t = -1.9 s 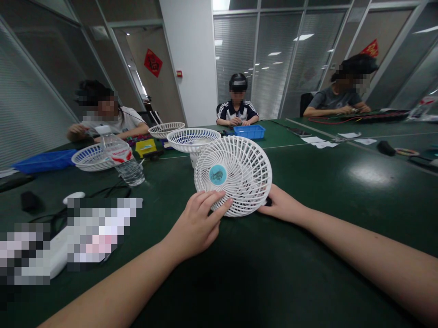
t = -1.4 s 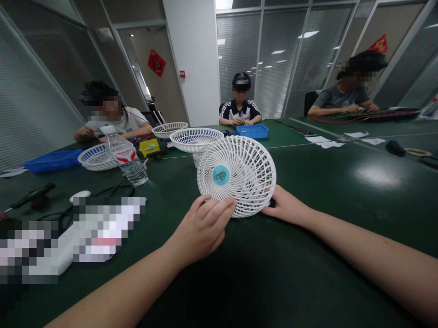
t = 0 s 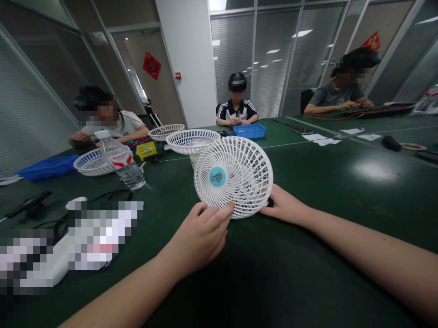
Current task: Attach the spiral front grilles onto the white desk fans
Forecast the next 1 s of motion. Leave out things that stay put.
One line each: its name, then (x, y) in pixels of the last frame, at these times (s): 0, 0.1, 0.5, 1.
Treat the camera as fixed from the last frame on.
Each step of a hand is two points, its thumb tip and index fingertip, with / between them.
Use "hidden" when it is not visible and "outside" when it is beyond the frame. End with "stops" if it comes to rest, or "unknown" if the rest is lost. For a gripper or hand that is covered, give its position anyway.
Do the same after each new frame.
left hand: (226, 231)/(233, 213) (225, 231)/(233, 212) (219, 226)/(233, 206) (216, 221)/(227, 201)

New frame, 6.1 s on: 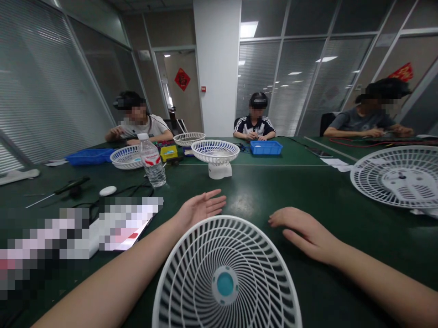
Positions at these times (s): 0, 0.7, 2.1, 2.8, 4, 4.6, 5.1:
white spiral front grille with teal center: (226, 281) (226, 281) (241, 293) (247, 290) (245, 287) (263, 288) (268, 194)
white desk fan body with rear grille: (404, 178) (404, 178) (403, 177) (319, 175) (262, 187) (255, 193) (256, 194)
left hand: (207, 194)/(218, 191) (224, 220)/(235, 214) (231, 228)/(235, 229) (232, 226)/(237, 226) (226, 219)/(232, 217) (230, 249)/(238, 243) (230, 224)/(232, 217)
right hand: (282, 236)/(271, 233) (270, 235)/(270, 239) (365, 204)/(379, 206) (290, 205)/(297, 203) (287, 199)/(287, 184) (284, 210)/(276, 195) unknown

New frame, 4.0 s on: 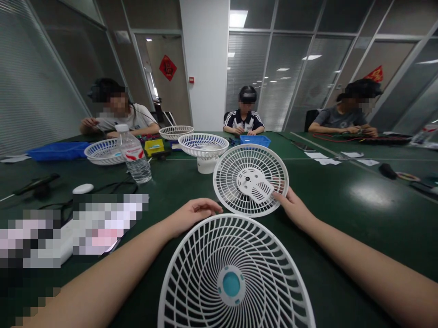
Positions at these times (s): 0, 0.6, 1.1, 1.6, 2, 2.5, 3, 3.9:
white spiral front grille with teal center: (233, 279) (250, 278) (256, 186) (248, 182) (244, 187) (245, 186) (244, 187) (242, 187)
white desk fan body with rear grille: (250, 180) (244, 186) (244, 187) stops
left hand: (215, 213)/(221, 210) (219, 243)/(227, 236) (218, 218)/(221, 211) (215, 204)/(208, 188) (213, 204)/(204, 179) (219, 220)/(205, 177) (217, 219)/(207, 177) (212, 214)/(203, 184)
right hand: (273, 191)/(274, 177) (271, 201)/(264, 188) unknown

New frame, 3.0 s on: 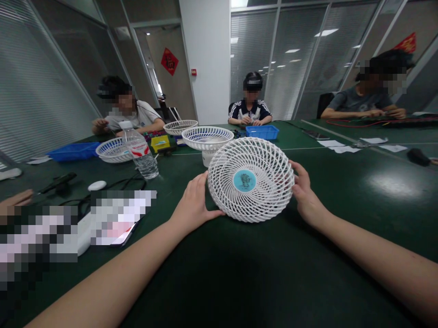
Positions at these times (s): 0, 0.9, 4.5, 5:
white desk fan body with rear grille: (250, 182) (248, 182) (420, 164) (420, 164)
left hand: (223, 212)/(211, 171) (219, 208)/(208, 178) (215, 206)/(213, 192) (214, 206)/(213, 192)

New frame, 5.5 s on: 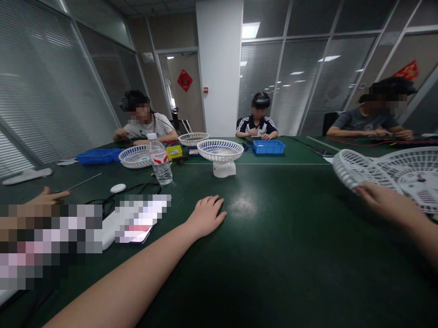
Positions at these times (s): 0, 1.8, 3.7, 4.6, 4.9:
white spiral front grille with teal center: (366, 174) (247, 252) hidden (256, 185) (256, 183)
white desk fan body with rear grille: (414, 179) (340, 175) (258, 179) (257, 188) (258, 186)
left hand: (226, 213)/(224, 200) (219, 215)/(235, 197) unknown
right hand: (346, 193)/(349, 196) (308, 203)/(307, 195) (280, 226)/(277, 197) (282, 213)/(289, 194) (284, 210)/(295, 187)

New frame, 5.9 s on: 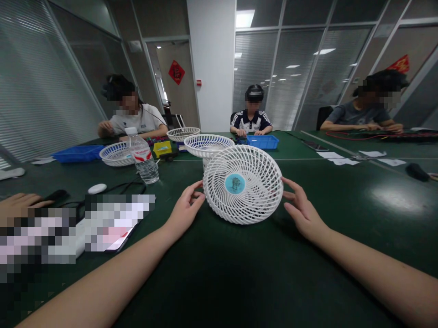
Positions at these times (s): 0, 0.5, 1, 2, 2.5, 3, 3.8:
white spiral front grille with teal center: (242, 184) (239, 187) (240, 188) (246, 190) (247, 189) (246, 185) (266, 190)
white desk fan body with rear grille: (244, 187) (239, 189) (233, 195) (200, 168) (200, 170) (231, 190) (266, 199)
left hand: (205, 195)/(204, 182) (204, 195)/(205, 190) (206, 203)/(207, 194) (205, 203)/(207, 191) (206, 202)/(207, 191) (207, 203)/(208, 194) (207, 208)/(211, 201)
right hand: (283, 206)/(282, 180) (265, 220)/(259, 198) (263, 219)/(263, 195) unknown

